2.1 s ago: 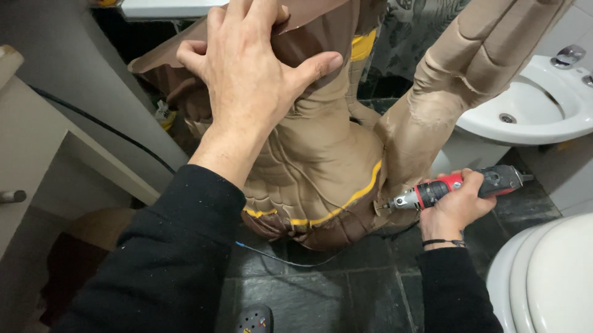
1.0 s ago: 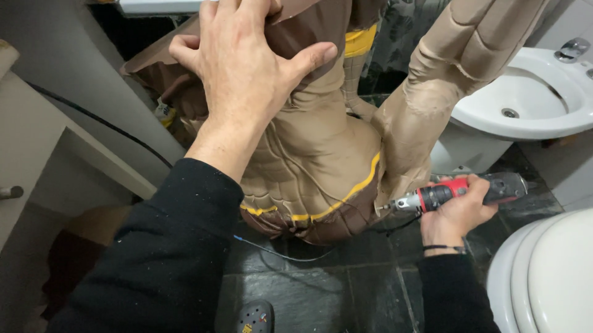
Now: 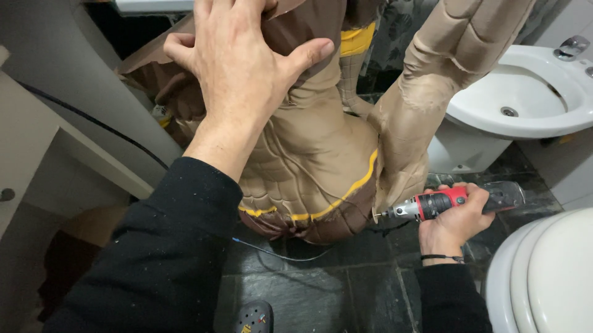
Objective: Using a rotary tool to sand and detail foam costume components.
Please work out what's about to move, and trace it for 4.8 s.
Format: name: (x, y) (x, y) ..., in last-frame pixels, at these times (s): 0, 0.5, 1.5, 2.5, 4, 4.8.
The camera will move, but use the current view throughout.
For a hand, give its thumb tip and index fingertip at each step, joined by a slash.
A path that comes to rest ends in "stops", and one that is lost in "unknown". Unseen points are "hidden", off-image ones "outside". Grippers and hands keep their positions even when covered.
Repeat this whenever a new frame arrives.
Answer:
red and black rotary tool: (454, 201) (456, 201) (454, 193) (452, 187) (453, 195) (457, 179)
right hand: (473, 184)/(471, 187) (477, 185)/(475, 188) (481, 178)/(475, 182) (489, 179)/(473, 181) (490, 186)/(474, 191) (498, 172)/(481, 173)

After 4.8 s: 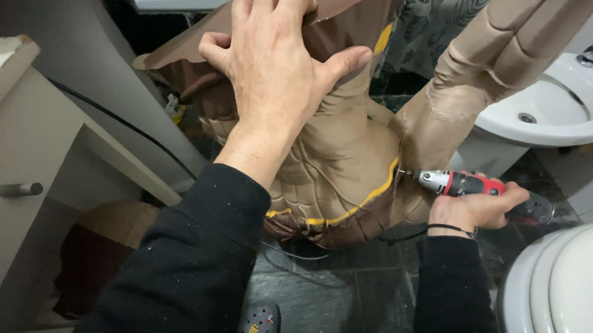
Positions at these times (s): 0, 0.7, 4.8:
tan and brown foam torso with arms and yellow stripes: (334, 139) (332, 138) (346, 92)
left hand: (364, 52)/(313, 6) (364, 52)/(317, 4) outside
right hand: (522, 183)/(502, 183) (519, 180)/(499, 182) outside

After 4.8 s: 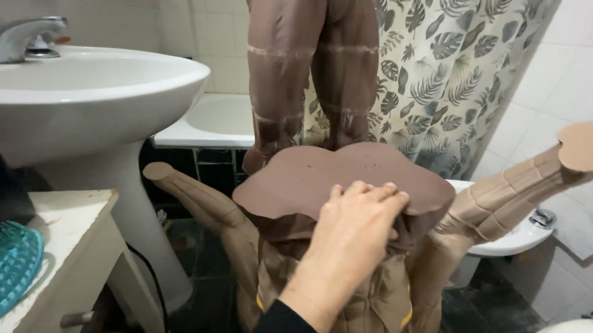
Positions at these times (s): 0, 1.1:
left hand: (389, 224)/(404, 192) (303, 178)/(301, 173)
right hand: (574, 316)/(539, 296) (424, 185)/(440, 175)

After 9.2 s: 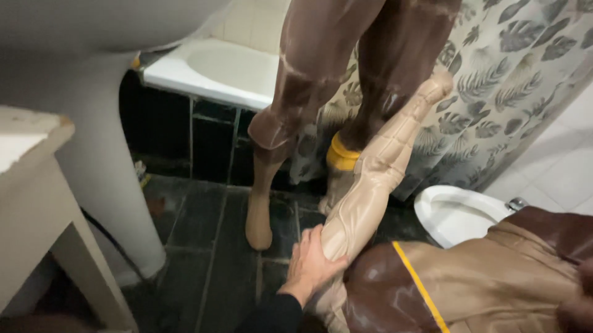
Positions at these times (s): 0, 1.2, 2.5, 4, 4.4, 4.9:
red and black rotary tool: hidden (378, 176) (384, 181) (394, 183) (395, 185) (394, 189)
tan and brown foam torso with arms and yellow stripes: (477, 287) (458, 313) (452, 319) (458, 310) (460, 312) (462, 314)
right hand: outside/(568, 207) (360, 172)/(377, 157) (366, 174)/(383, 161) (377, 178)/(394, 161) (377, 179)/(394, 164) (377, 183)/(393, 168)

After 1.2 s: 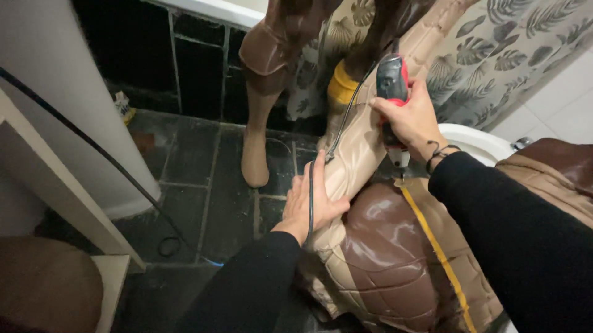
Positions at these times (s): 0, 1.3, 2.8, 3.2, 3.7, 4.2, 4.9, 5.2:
red and black rotary tool: (394, 109) (401, 115) (413, 116) (414, 119) (412, 124) (411, 124) (422, 129) (429, 131)
right hand: (375, 103)/(396, 87) (381, 106)/(403, 91) (394, 109)/(416, 91) (394, 111)/(416, 95) (394, 116)/(414, 100) (393, 117)/(413, 102) (402, 125)/(422, 107) (408, 133)/(429, 109)

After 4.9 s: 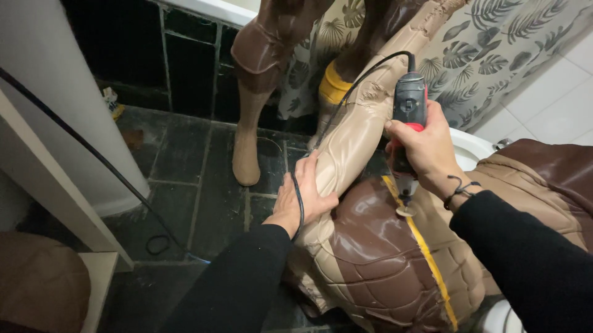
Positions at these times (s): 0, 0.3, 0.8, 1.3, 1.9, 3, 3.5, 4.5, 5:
red and black rotary tool: (408, 130) (414, 131) (418, 137) (420, 145) (421, 156) (422, 168) (429, 179) (437, 192) (452, 207)
tan and brown foam torso with arms and yellow stripes: (452, 245) (454, 244) (453, 243) (454, 245) (455, 246) (460, 254) (462, 257) (470, 248) (463, 249)
right hand: (389, 126)/(408, 108) (394, 133)/(414, 111) (395, 141)/(416, 112) (397, 150)/(418, 123) (401, 157)/(418, 130) (400, 171)/(417, 141) (407, 184)/(425, 148) (413, 202)/(431, 163) (427, 220)/(446, 183)

